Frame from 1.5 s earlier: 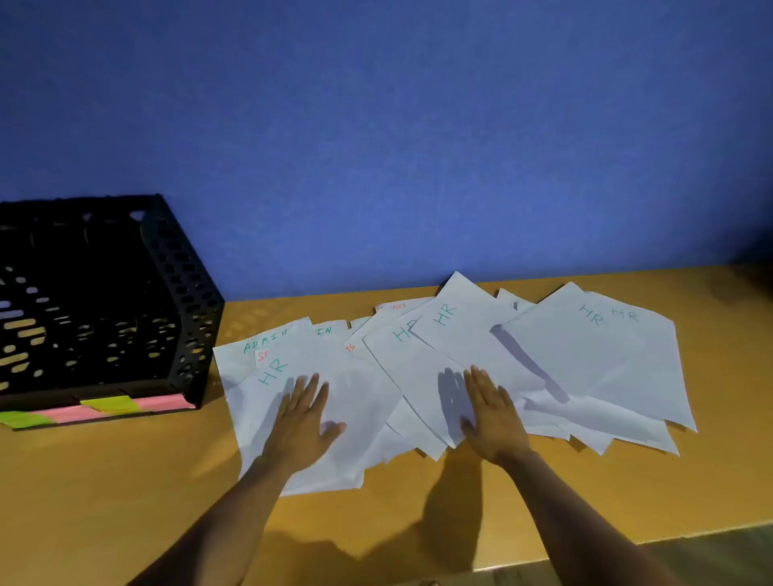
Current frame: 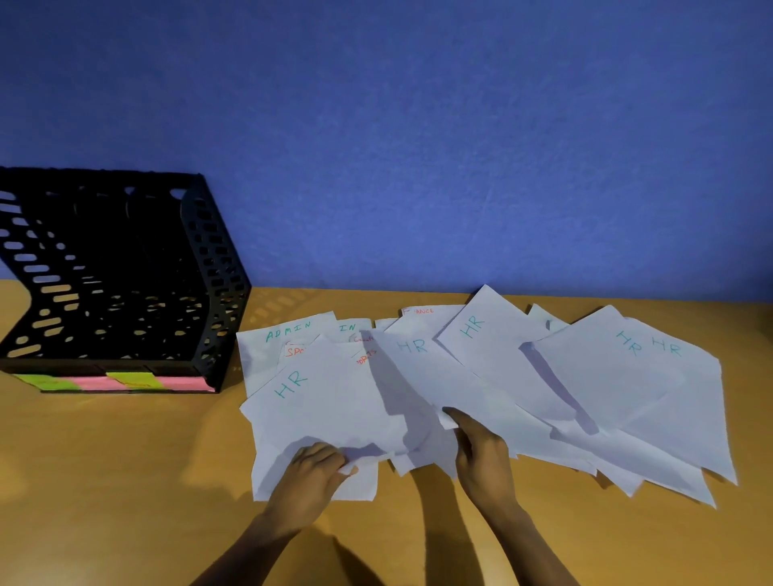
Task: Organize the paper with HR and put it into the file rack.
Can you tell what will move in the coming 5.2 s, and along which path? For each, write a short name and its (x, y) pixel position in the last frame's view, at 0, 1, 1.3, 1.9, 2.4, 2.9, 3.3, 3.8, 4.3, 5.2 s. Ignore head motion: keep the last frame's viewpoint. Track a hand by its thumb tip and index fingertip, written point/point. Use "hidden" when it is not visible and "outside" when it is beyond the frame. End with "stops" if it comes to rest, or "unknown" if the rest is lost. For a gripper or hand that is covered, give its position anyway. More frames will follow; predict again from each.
white sheet marked HR: (326, 405) (280, 410) (332, 387) (346, 361) hidden hidden hidden hidden hidden hidden
white sheet marked HR: (435, 381) (378, 396) (354, 389) (407, 417) (412, 425) (414, 422) (416, 421) (419, 470) (442, 443) (493, 476)
white sheet marked HR: (501, 350) (501, 350) (501, 350) (501, 350) (501, 350) (504, 345) (505, 343) (437, 369) (463, 342) (491, 376)
left hand: (355, 465)/(349, 479) (337, 442)/(353, 449) (307, 383)/(301, 374) (371, 384)/(367, 363) (379, 405)/(370, 386) (379, 409)/(373, 388) (379, 408)/(371, 377) (404, 379)/(410, 365) (440, 349)/(437, 326) (457, 360)/(454, 325)
right hand: (463, 435)/(443, 407) (367, 488)/(347, 447) (405, 430)/(390, 401) (410, 481)/(380, 448) (510, 420)/(512, 400) (517, 411)/(522, 389) (530, 393)/(521, 369) (429, 441)/(423, 408) (497, 375)/(489, 366) (601, 426)/(602, 437)

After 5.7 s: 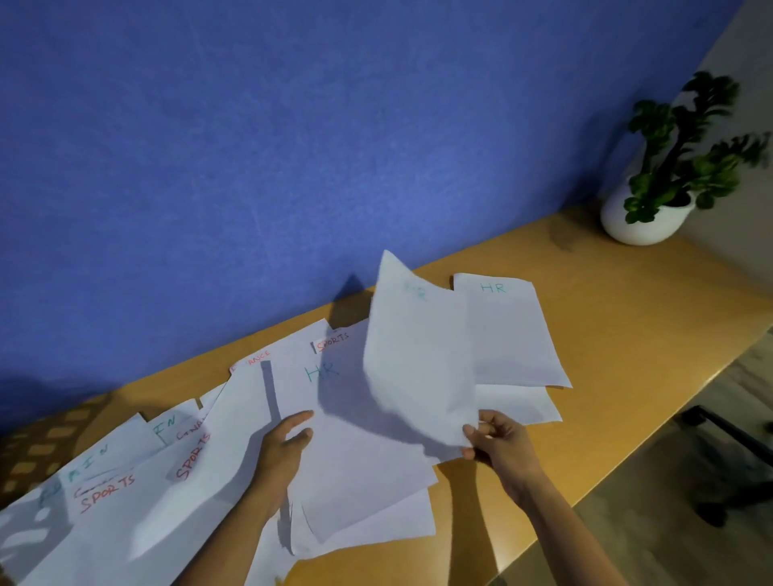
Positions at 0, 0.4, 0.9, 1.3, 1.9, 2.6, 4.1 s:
white sheet marked HR: (420, 356) (352, 438) (348, 442) (339, 448) hidden hidden hidden
white sheet marked HR: (510, 332) (510, 332) (506, 333) (489, 333) (333, 442) (282, 489) (227, 488)
left hand: (310, 428)/(317, 412) (310, 424)/(306, 412) (308, 438)/(277, 402) (300, 444)/(277, 408) (298, 451)/(286, 437) (230, 488)/(182, 434) (171, 486)/(88, 457)
right hand: (467, 430)/(468, 432) (412, 455)/(420, 451) (483, 393)/(488, 367) (486, 378)/(471, 359) (312, 545)/(295, 520) (325, 468)/(332, 433) (286, 458)/(286, 424)

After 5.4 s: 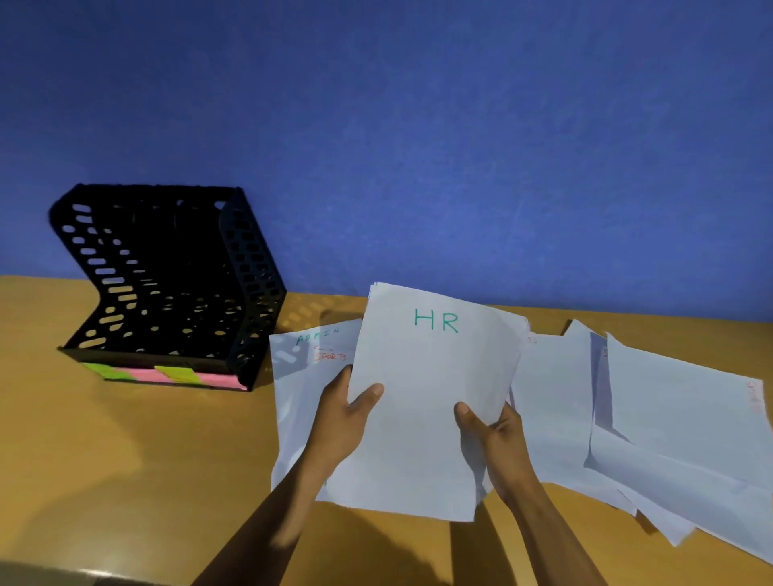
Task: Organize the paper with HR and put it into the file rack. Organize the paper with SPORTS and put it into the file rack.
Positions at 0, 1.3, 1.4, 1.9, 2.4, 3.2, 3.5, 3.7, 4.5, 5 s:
white sheet marked HR: (423, 405) (85, 313) (71, 295) (40, 255) (26, 259) (136, 277) (112, 281) (100, 287) stops
white sheet marked SPORTS: (316, 399) (316, 399) (316, 399) (316, 399) (316, 399) (316, 399) (316, 399) (316, 399) (347, 425) (329, 436)
left hand: (382, 380)/(368, 350) (34, 317)/(35, 299) outside/(16, 291) outside outside (114, 299)/(115, 289) (92, 319)/(62, 299) (91, 334)/(54, 315) (284, 459)/(284, 444) (282, 422)/(292, 426)
right hand: (455, 408)/(465, 390) (50, 367)/(21, 321) (38, 367)/(6, 319) (148, 390)/(151, 351) (153, 393)/(156, 353) (160, 393)/(157, 356) (160, 399)/(155, 360) (170, 411)/(170, 373) (311, 495)/(316, 462) (319, 469)/(313, 465)

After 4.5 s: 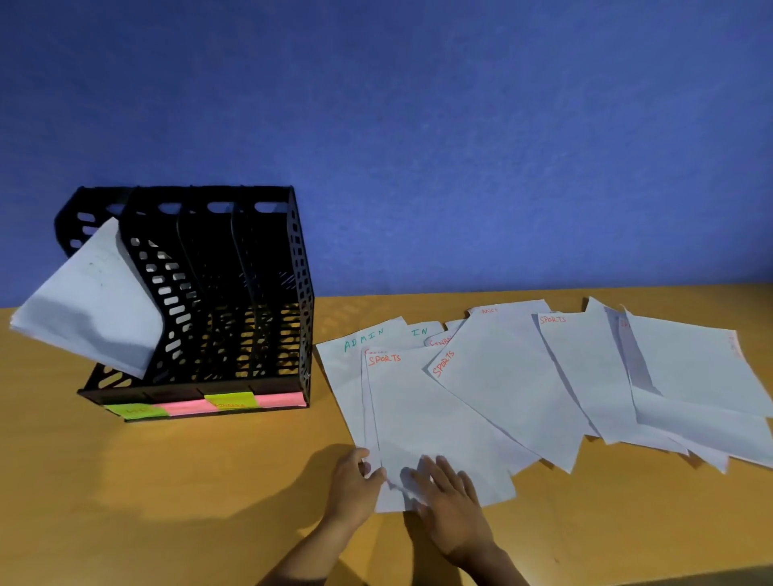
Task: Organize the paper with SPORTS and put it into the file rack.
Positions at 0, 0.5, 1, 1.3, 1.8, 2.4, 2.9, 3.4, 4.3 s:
white sheet marked SPORTS: (429, 423) (431, 436) (438, 458) (435, 461) (461, 419) (473, 371) (477, 345) (498, 348) hidden
white sheet marked SPORTS: (510, 387) (510, 387) (510, 387) (506, 381) (526, 365) (529, 411) (523, 417) (540, 423) hidden
white sheet marked SPORTS: (592, 377) (592, 377) (592, 377) (592, 377) (592, 377) (592, 377) (589, 373) (596, 365) (534, 414)
left hand: (383, 468)/(371, 453) (388, 430)/(384, 433) (395, 455)/(394, 430) (394, 459)/(377, 428) (425, 417)/(397, 368) (504, 406)/(501, 403) (504, 397)/(480, 368) (515, 402)/(525, 370) (535, 401)/(516, 384)
right hand: (417, 499)/(409, 465) (444, 470)/(432, 468) (517, 459)/(522, 436) (562, 456)/(548, 424) (575, 423)/(561, 398) (553, 466)/(535, 451) (622, 446)/(609, 422) (639, 409)/(637, 413) (651, 425)/(643, 427)

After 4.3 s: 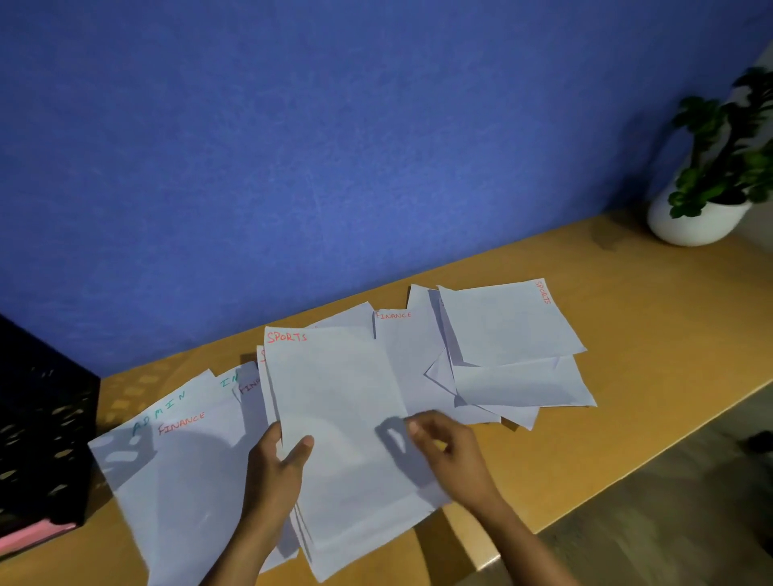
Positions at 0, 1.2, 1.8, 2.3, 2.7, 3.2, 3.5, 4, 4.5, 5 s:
white sheet marked SPORTS: (507, 323) (399, 349) (363, 437) (358, 443) (355, 444) hidden hidden hidden hidden hidden
white sheet marked SPORTS: (519, 383) (519, 383) (519, 383) (505, 347) (494, 346) (362, 410) (358, 438) (327, 463) (263, 470) (208, 392)
left hand: (308, 436)/(295, 420) (321, 420)/(329, 396) (322, 427)/(314, 412) (311, 443)/(294, 414) (306, 442)/(285, 409) (302, 432)/(305, 420) (319, 450)/(291, 415) (266, 470)/(219, 406) (222, 470)/(190, 424) (176, 456)/(138, 431)
right hand: (409, 426)/(403, 431) (435, 401)/(429, 391) (425, 468)/(417, 464) (476, 411)/(480, 382) (487, 404)/(476, 403) (346, 476)/(335, 480) (312, 504)/(311, 506) (378, 433)/(381, 427) (309, 447)/(308, 425) (253, 418)/(265, 400)

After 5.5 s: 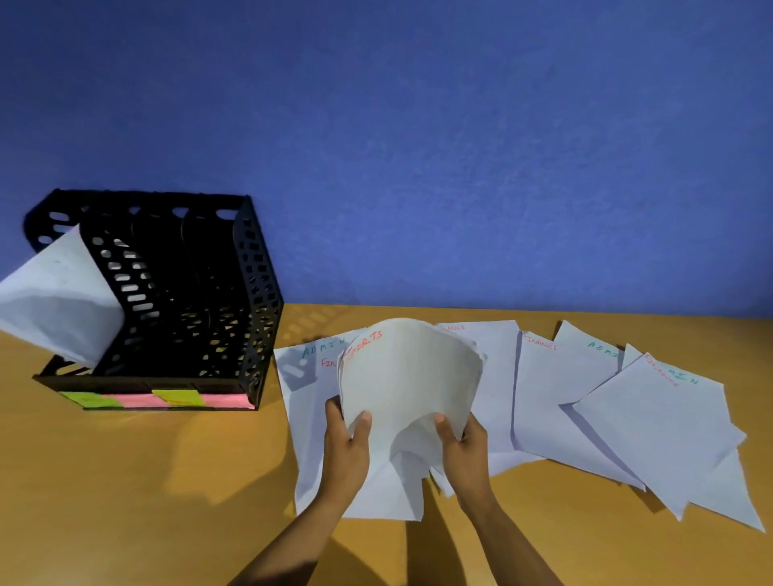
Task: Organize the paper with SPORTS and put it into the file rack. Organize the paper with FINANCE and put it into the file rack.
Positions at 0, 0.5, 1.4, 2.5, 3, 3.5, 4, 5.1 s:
white sheet marked SPORTS: (408, 387) (290, 359) (52, 327) (76, 256) (118, 297) (112, 303) stops
white sheet marked FINANCE: (368, 465) (368, 465) (368, 465) (368, 465) (368, 465) (368, 465) (358, 426) (370, 451)
white sheet marked FINANCE: (432, 375) (432, 375) (432, 375) (432, 375) (432, 375) (432, 375) (432, 375) (424, 396)
left hand: (368, 413)/(347, 387) (367, 384)/(303, 338) (51, 334)/(68, 314) (83, 278)/(92, 259) (132, 330)/(119, 320) (232, 392)/(235, 376) (315, 451)/(309, 438) (329, 462)/(341, 439)
right hand: (438, 415)/(436, 406) (354, 391)/(332, 369) (173, 469)/(185, 384) (221, 421)/(217, 370) (229, 432)/(227, 380) (286, 485)/(306, 437) (390, 517)/(376, 476) (444, 466)/(433, 445)

